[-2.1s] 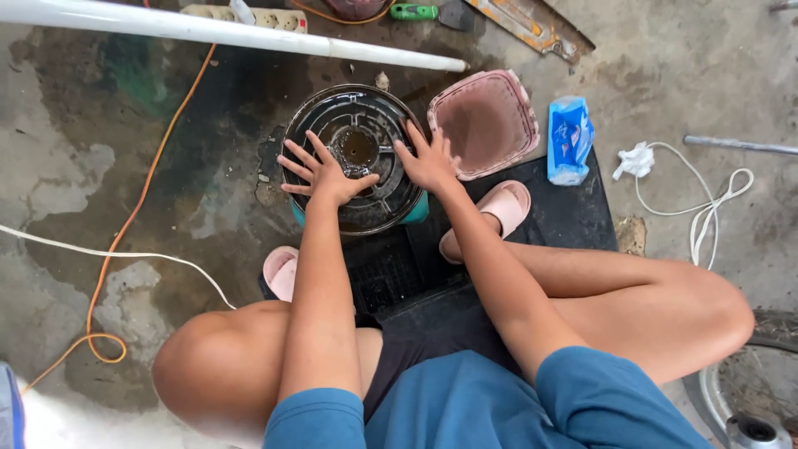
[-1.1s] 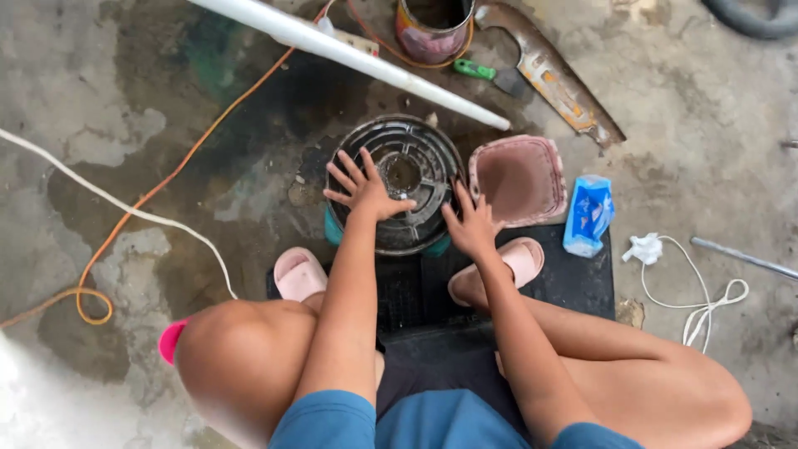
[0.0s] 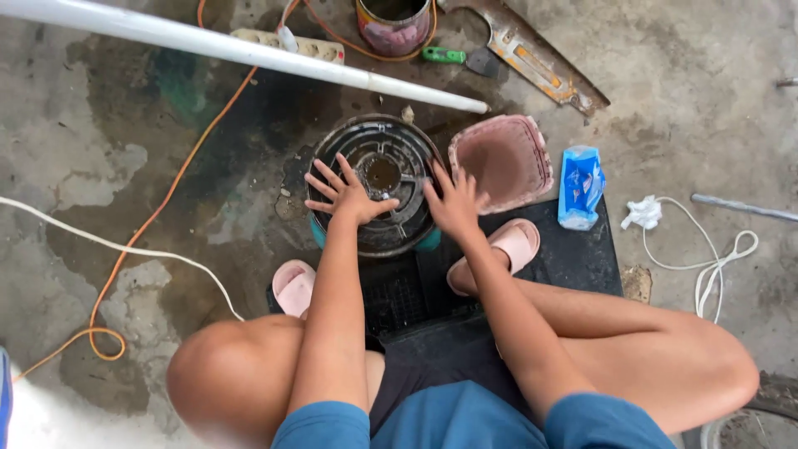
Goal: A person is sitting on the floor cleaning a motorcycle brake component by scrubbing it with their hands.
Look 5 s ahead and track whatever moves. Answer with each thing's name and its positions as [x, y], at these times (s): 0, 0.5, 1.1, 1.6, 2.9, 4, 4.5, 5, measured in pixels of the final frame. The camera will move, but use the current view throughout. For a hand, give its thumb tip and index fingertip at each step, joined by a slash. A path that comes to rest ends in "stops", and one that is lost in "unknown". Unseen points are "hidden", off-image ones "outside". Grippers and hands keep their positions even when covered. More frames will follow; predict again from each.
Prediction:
right hand: [425, 181]/[435, 163] [423, 189]/[432, 170] [415, 177]/[424, 157] [420, 196]/[431, 172] [421, 178]/[429, 159] [426, 199]/[439, 174] [425, 184]/[438, 164] [420, 181]/[436, 158]

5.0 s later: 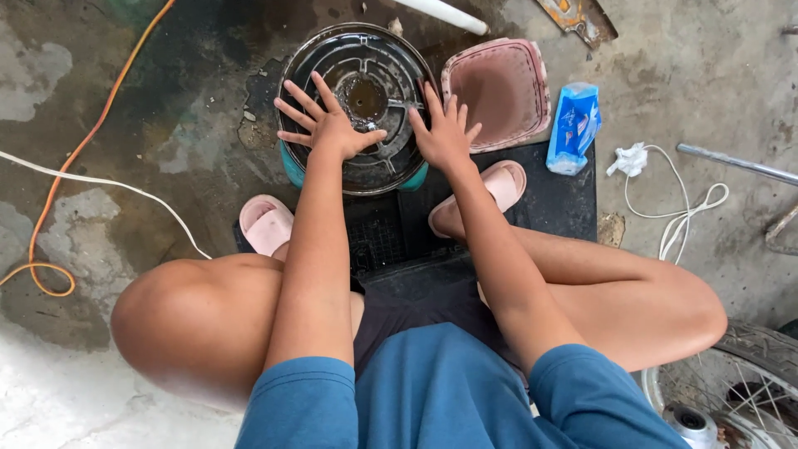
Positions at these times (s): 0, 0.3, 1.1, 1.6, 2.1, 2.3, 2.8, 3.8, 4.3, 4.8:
folded dark brown sandpaper: [424, 99] [427, 102] [421, 102] [426, 114] [423, 105] [422, 111] [426, 122] [429, 116] [428, 115] [424, 98]
right hand: [411, 112]/[428, 86] [415, 116]/[430, 92] [408, 115]/[422, 89] [414, 122]/[427, 102] [414, 109]/[426, 95] [412, 116]/[424, 98] [418, 129]/[430, 108] [425, 131]/[431, 106] [418, 127]/[431, 101] [414, 107]/[427, 86]

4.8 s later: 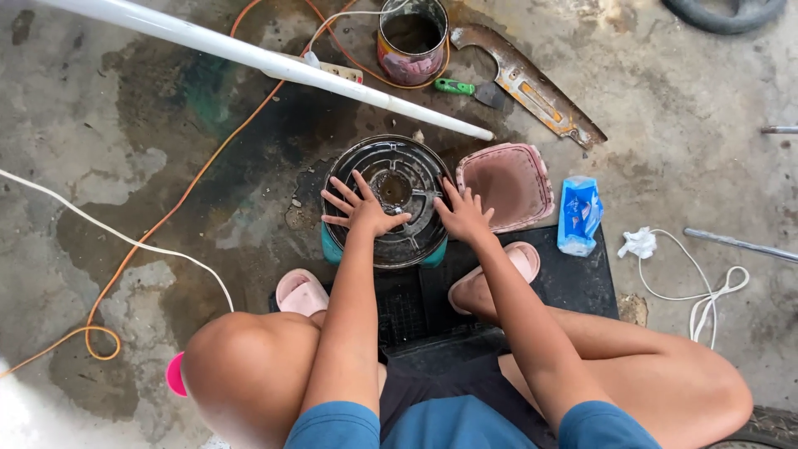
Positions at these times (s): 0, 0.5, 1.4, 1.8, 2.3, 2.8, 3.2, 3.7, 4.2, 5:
folded dark brown sandpaper: [444, 191] [447, 197] [449, 204] [448, 200] [446, 189] [449, 195] [450, 200] [469, 189] [484, 215] [449, 158]
right hand: [435, 198]/[446, 181] [438, 205]/[449, 183] [439, 214]/[451, 194] [438, 214]/[449, 190] [435, 194]/[447, 178] [440, 204]/[451, 184] [440, 212]/[451, 187] [466, 209]/[466, 178] [481, 239]/[470, 199] [453, 178]/[444, 163]

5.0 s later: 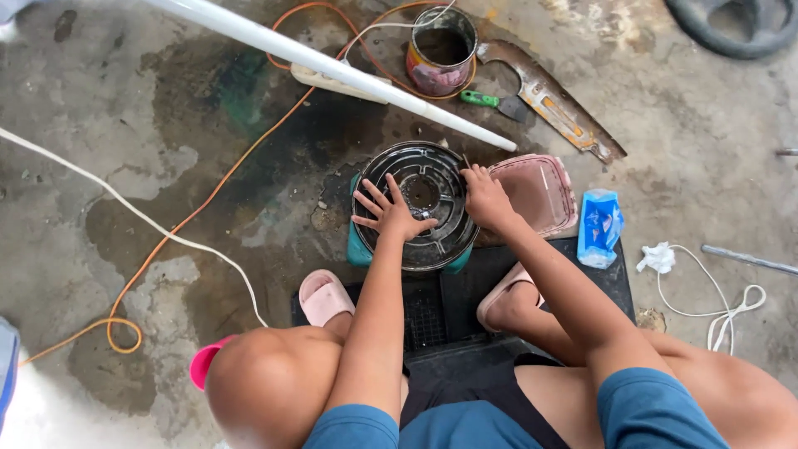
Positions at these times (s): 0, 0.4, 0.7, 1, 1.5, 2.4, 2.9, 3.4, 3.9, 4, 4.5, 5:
folded dark brown sandpaper: [468, 167] [469, 172] [469, 175] [470, 191] [470, 207] [468, 193] [469, 210] [467, 198] [469, 210] [470, 208] [446, 158] [471, 197]
right hand: [471, 187]/[462, 172] [474, 200]/[467, 175] [461, 194]/[466, 174] [463, 202]/[470, 186] [461, 214]/[472, 198] [465, 194]/[470, 188] [465, 209]/[471, 204] [464, 198]/[470, 195] [463, 214]/[472, 202] [464, 210]/[473, 199] [438, 165]/[443, 153] [463, 205]/[470, 193]

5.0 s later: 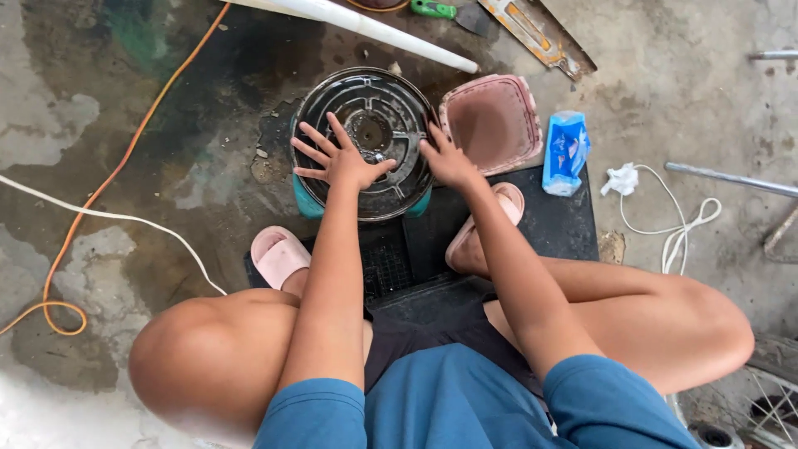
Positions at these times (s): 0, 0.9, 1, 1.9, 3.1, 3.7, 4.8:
folded dark brown sandpaper: [431, 131] [431, 123] [428, 129] [427, 111] [410, 111] [405, 131] [410, 125]
right hand: [422, 141]/[431, 126] [424, 133]/[432, 118] [432, 140]/[431, 117] [419, 140]/[421, 100] [406, 163]/[409, 107] [408, 150]/[394, 134] [408, 187]/[399, 144]

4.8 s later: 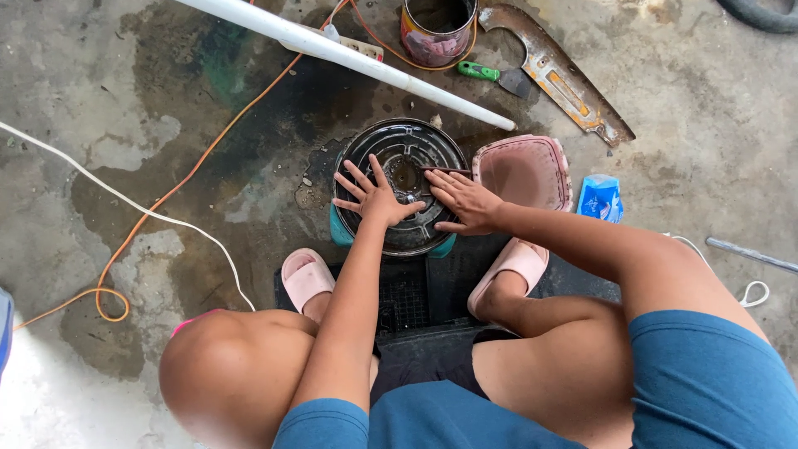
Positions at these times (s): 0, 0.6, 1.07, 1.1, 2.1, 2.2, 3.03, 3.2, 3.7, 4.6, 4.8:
folded dark brown sandpaper: [445, 172] [444, 164] [441, 166] [441, 179] [456, 163] [452, 154] [461, 174] [451, 156] [449, 154] [457, 160] [452, 148]
left hand: [422, 203]/[368, 155] [426, 215]/[371, 157] [424, 213]/[369, 153] [424, 212]/[368, 153] [433, 219]/[389, 160] [431, 221]/[392, 160] [416, 221]/[385, 155] stops
right hand: [436, 229]/[433, 188] [425, 222]/[423, 169] [418, 233]/[422, 173] [415, 244]/[418, 183] [423, 221]/[442, 169] [421, 209]/[436, 157] [422, 218]/[439, 174] [419, 201]/[434, 157] [424, 212]/[431, 163] [434, 217]/[437, 170] [428, 205]/[430, 159]

